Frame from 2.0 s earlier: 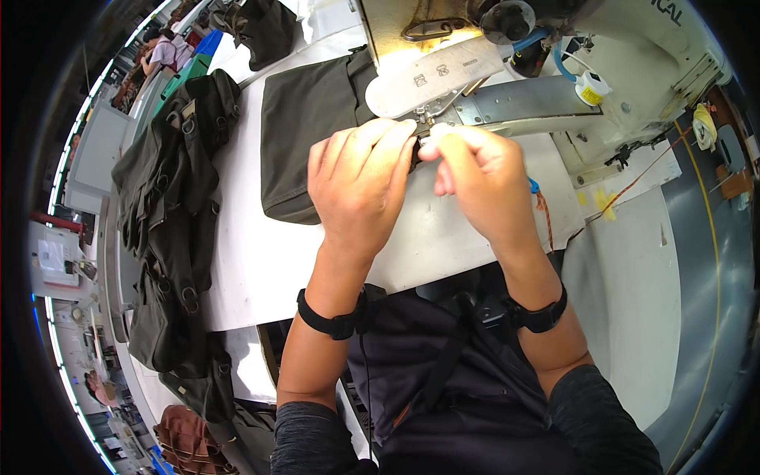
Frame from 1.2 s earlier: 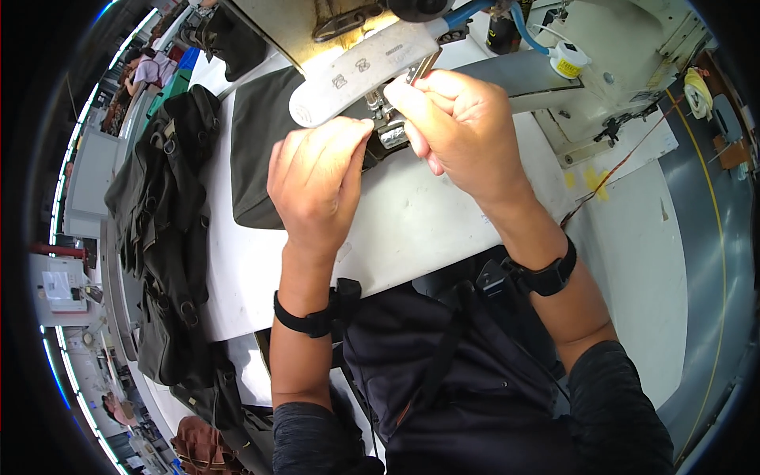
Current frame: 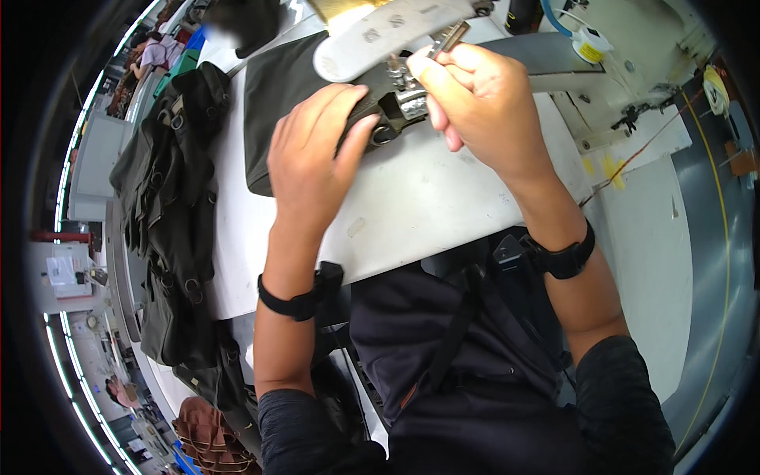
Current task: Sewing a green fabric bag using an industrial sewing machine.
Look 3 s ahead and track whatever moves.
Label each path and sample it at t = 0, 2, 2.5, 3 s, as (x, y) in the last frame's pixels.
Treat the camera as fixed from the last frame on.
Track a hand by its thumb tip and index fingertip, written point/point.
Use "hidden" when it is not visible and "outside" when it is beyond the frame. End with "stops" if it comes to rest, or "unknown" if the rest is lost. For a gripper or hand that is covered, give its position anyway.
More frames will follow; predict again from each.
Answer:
olive green fabric bag with handles: (297, 107) (374, 225) stops
left hand: (363, 119)/(363, 96) (385, 89)/(386, 95) (387, 91)/(396, 89) (389, 97)/(395, 91)
right hand: (419, 61)/(423, 87) (635, 60)/(608, 44) unknown

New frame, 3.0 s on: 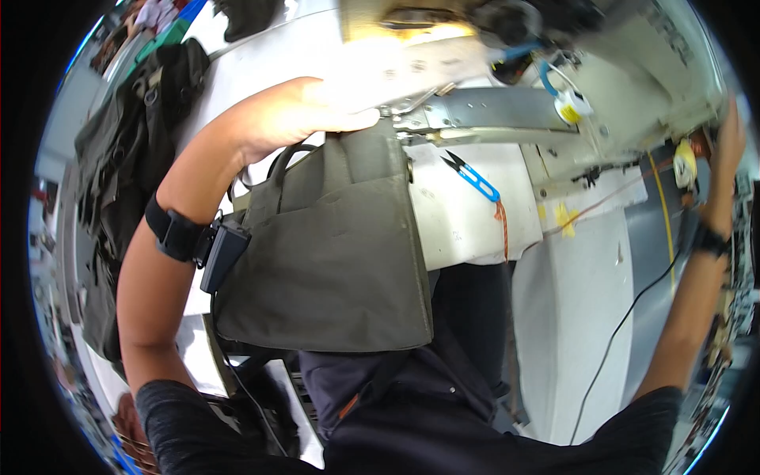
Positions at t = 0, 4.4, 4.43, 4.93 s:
left hand: (368, 121)/(373, 115) (352, 111)/(366, 103) (349, 106)/(364, 94) (356, 114)/(360, 114)

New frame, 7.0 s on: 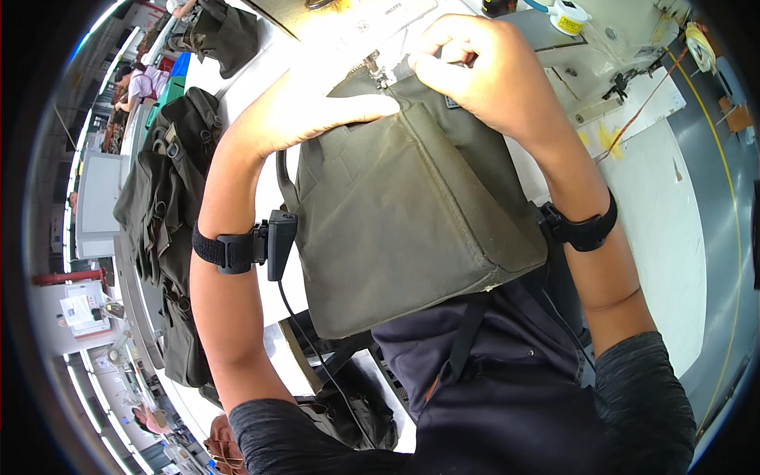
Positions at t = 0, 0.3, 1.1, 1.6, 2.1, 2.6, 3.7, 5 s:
olive green fabric bag with handles: (406, 204) (406, 205) (352, 194) (340, 151) (315, 146) (309, 142) (307, 140) (305, 131)
left hand: (391, 111)/(350, 98) (404, 101)/(414, 23) (321, 81)/(319, 67) (373, 207)/(365, 114) (377, 184)/(380, 108) (383, 183)/(382, 109) (387, 140)/(372, 95) (363, 91)/(352, 88)
right hand: (421, 60)/(431, 58) (421, 62)/(433, 61) (414, 126)/(420, 121) (401, 142)/(397, 120) (414, 132)/(398, 126) (426, 93)/(395, 123) (425, 105)/(407, 116) (408, 105)/(397, 109)

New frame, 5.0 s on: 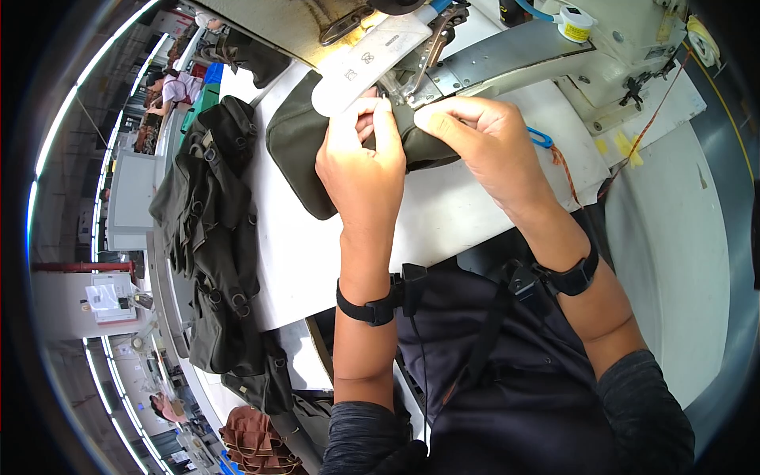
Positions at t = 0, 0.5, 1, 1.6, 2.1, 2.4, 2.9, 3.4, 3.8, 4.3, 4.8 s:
olive green fabric bag with handles: (332, 142) (325, 127) (322, 128) (319, 126) (319, 128) (313, 127) (308, 128) (381, 105) (374, 98) (367, 103) (380, 115)
left hand: (385, 105)/(375, 103) (397, 144)/(394, 121) (400, 154)/(407, 119) (392, 163)/(409, 114) (399, 163)/(412, 109) (399, 166)/(410, 114) (394, 164)/(407, 110) (420, 151)/(376, 96) (388, 139)/(395, 118) (395, 130)/(394, 111) (398, 159)/(408, 134)
right hand: (425, 119)/(416, 122) (433, 123)/(421, 128) (437, 99)/(443, 125) (451, 79)/(431, 67) (433, 85)/(437, 85) (432, 83)/(437, 85) (430, 81)/(435, 83) (429, 108)/(433, 104) (443, 106)/(443, 99) (427, 86)/(465, 113) (429, 132)/(414, 148)

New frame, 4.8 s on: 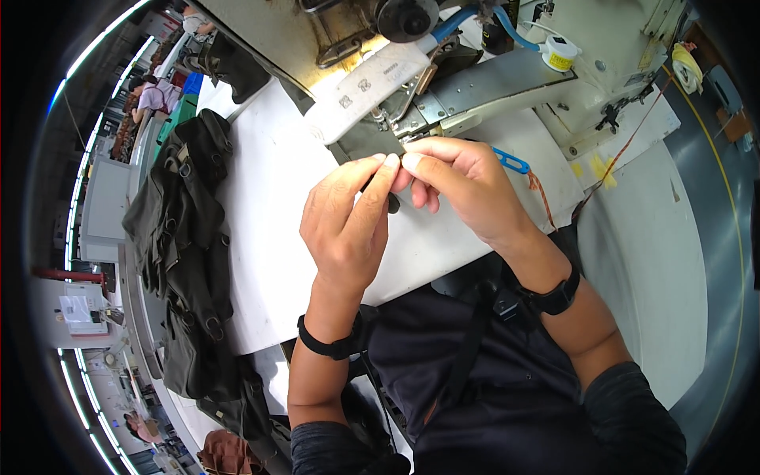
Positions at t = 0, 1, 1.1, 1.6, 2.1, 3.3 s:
olive green fabric bag with handles: (362, 140) (350, 128) (350, 130) (356, 133) (358, 138) (350, 131)
left hand: (378, 186)/(390, 161) (374, 161)/(381, 148) (373, 161)/(381, 149) (373, 166)/(380, 151) (376, 173)/(383, 158) (373, 147)/(376, 135)
right hand: (412, 159)/(395, 175) (402, 145)/(393, 164) (400, 142)/(392, 163) (408, 143)/(391, 171) (402, 151)/(393, 167) (406, 101)/(404, 123)

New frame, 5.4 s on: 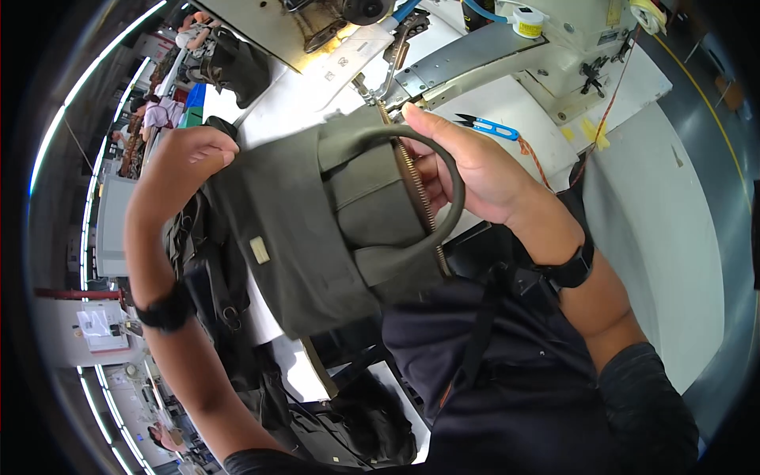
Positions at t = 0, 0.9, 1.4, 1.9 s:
olive green fabric bag with handles: (332, 220) (387, 239) (379, 231) (383, 229)
left hand: (231, 153)/(235, 149) (361, 115)/(354, 104) (370, 115)/(377, 110) (366, 113)/(375, 106)
right hand: (408, 119)/(383, 170) (482, 143)/(464, 157) unknown

